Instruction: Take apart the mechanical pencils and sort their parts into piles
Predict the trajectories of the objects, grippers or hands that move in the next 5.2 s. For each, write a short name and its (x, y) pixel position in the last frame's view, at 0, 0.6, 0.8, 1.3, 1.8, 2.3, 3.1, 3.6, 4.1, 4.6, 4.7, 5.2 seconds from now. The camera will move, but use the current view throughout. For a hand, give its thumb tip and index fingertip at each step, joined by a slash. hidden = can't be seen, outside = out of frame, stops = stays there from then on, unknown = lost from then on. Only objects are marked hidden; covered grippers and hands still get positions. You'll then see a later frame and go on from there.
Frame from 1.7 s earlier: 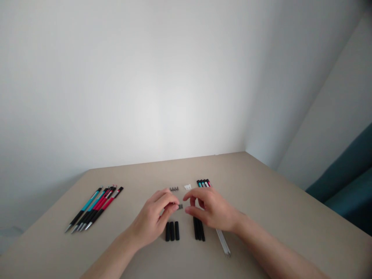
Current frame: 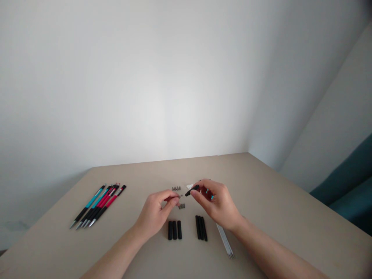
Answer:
small metal spring: (180, 196) (177, 200) (180, 201) (181, 201) (181, 203) (182, 211) stops
black rubber grip: (194, 189) (194, 190) (194, 190) (194, 189) (194, 189) (190, 193) (187, 196) (185, 196) (185, 202) (187, 198) (191, 189) (192, 194)
black plastic barrel tube: (190, 192) (189, 193) (189, 193) (190, 192) (189, 192) (185, 195) (182, 195) (182, 193) (184, 195) (187, 196) (190, 189) (192, 192)
left hand: (177, 199)/(180, 203) (175, 200)/(178, 203) (177, 199)/(180, 202) (176, 199)/(181, 202) (175, 199)/(183, 203) (181, 199)/(182, 200) (177, 198)/(182, 196) (178, 197)/(181, 194) (179, 199)/(183, 189) (179, 201)/(188, 189) (179, 201)/(187, 186) (177, 200)/(188, 193)
right hand: (193, 192)/(192, 194) (193, 193)/(192, 195) (192, 193)/(193, 196) (193, 192)/(193, 194) (192, 191)/(192, 194) (190, 197)/(186, 196) (187, 200)/(184, 199) (185, 201)/(184, 203) (186, 200)/(188, 215) (185, 199)/(185, 204) (189, 193)/(188, 195) (192, 197)/(191, 198)

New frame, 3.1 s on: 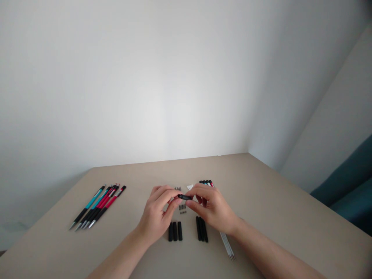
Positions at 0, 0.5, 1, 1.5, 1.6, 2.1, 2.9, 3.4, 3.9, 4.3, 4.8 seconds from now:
black rubber grip: (188, 198) (185, 197) (186, 204) (187, 200) (191, 190) (193, 195) (193, 197) (193, 198) (188, 199) (188, 197) (191, 198)
black plastic barrel tube: (183, 197) (183, 194) (185, 197) (188, 197) (191, 190) (193, 193) (194, 195) (193, 196) (187, 199) (181, 196) (181, 197)
left hand: (178, 199)/(183, 198) (179, 199)/(182, 196) (180, 201)/(184, 190) (180, 202)/(189, 191) (179, 202)/(188, 188) (178, 201)/(189, 195) (181, 208)/(194, 195) (182, 209)/(193, 197) (184, 208)/(190, 194) (178, 199)/(181, 200) (176, 198)/(179, 200)
right hand: (188, 202)/(185, 201) (186, 203)/(185, 205) (187, 201)/(189, 217) (186, 201)/(186, 205) (190, 195)/(189, 196) (192, 198)/(192, 199) (193, 199)/(194, 201) (192, 201)/(194, 201) (190, 202)/(188, 200) (186, 199)/(187, 206) (188, 197)/(190, 207)

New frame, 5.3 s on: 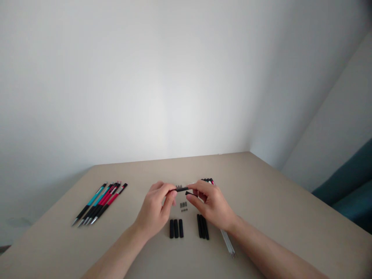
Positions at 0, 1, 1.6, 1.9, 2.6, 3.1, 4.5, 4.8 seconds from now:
black rubber grip: (191, 194) (187, 225) (184, 226) (183, 227) (186, 227) stops
black plastic barrel tube: (181, 189) (177, 186) (178, 186) (177, 187) (184, 194) (184, 197) stops
left hand: (175, 193)/(177, 197) (173, 191)/(174, 194) (173, 191)/(175, 193) (173, 192)/(175, 193) (177, 195)/(182, 197) (179, 196)/(183, 197) (180, 200)/(181, 201) (181, 200)/(182, 204)
right hand: (189, 196)/(185, 192) (187, 244)/(187, 220) (182, 245)/(183, 220) (180, 246)/(181, 220) (191, 196)/(188, 201) (189, 194)/(189, 207) (190, 190)/(189, 191) (191, 191)/(187, 195)

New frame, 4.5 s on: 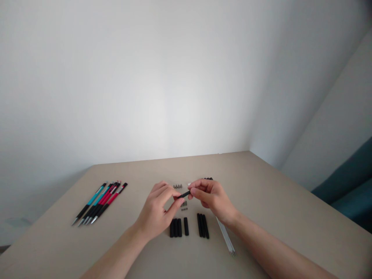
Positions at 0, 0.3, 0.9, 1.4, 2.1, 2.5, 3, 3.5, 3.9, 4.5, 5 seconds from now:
black rubber grip: (186, 226) (186, 226) (186, 226) (186, 226) (186, 231) (185, 231) (182, 230) stops
black plastic barrel tube: (185, 195) (185, 197) (189, 206) (194, 219) (196, 227) stops
red mechanical pencil with black grip: (110, 201) (110, 201) (110, 201) (110, 201) (110, 201) (110, 201) (110, 201) (110, 201) (110, 201) (110, 201) (105, 208)
left hand: (180, 199)/(180, 200) (181, 199)/(182, 203) (176, 197)/(184, 194) (176, 197)/(183, 195) (186, 248)/(193, 236) (184, 245)/(191, 236) (183, 243)/(188, 235) (183, 245)/(186, 235) (182, 246)/(184, 237) (152, 182)/(150, 178) (132, 189)/(129, 183)
right hand: (190, 190)/(189, 190) (191, 191)/(187, 195) (189, 209)/(183, 201) (195, 210)/(194, 216) (196, 216)/(191, 219) (198, 218)/(193, 222) (199, 218)/(194, 222) (198, 218)/(194, 222) (198, 218)/(195, 222) (198, 194)/(195, 199) (205, 180)/(202, 184)

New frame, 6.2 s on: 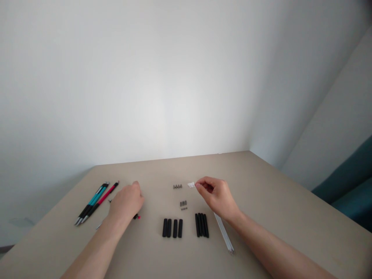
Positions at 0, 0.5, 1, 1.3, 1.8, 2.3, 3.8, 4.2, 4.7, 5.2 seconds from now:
red mechanical pencil with black grip: (127, 212) (131, 214) (124, 198) (119, 188) (165, 201) (182, 183) (181, 186) stops
red mechanical pencil with black grip: (105, 219) hidden hidden hidden (111, 201) stops
metal cone pencil tip: (110, 201) hidden hidden hidden (145, 195) (164, 183) (162, 191) (165, 186) hidden hidden
left hand: (136, 194)/(138, 194) (129, 203)/(133, 200) (117, 193)/(121, 194) (124, 187)/(125, 181) (177, 210)/(190, 182) (166, 185)/(168, 184) (163, 187)/(155, 203) (163, 185)/(162, 194) (163, 184)/(161, 196) (163, 184)/(159, 198)
right hand: (198, 185)/(196, 190) (198, 185)/(195, 191) (197, 186)/(195, 192) (196, 186)/(194, 192) (182, 211)/(184, 215) (201, 178)/(203, 191) (197, 183)/(195, 187) (199, 179)/(200, 193) (195, 183)/(195, 184) (193, 187)/(189, 191)

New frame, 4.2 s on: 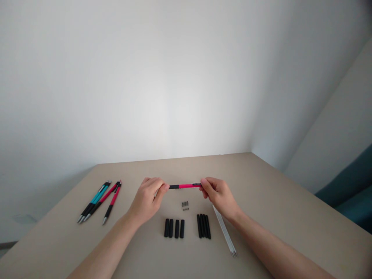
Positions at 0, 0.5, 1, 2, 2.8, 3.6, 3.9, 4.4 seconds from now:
left hand: (166, 185)/(164, 195) (165, 184)/(163, 196) (166, 184)/(162, 198) (165, 187)/(172, 188) (165, 188)/(175, 190) (170, 194)/(172, 198) (171, 194)/(174, 197) (171, 193)/(177, 194)
right hand: (201, 180)/(202, 194) (197, 184)/(197, 185) (195, 188)/(191, 192) (200, 184)/(197, 188) stops

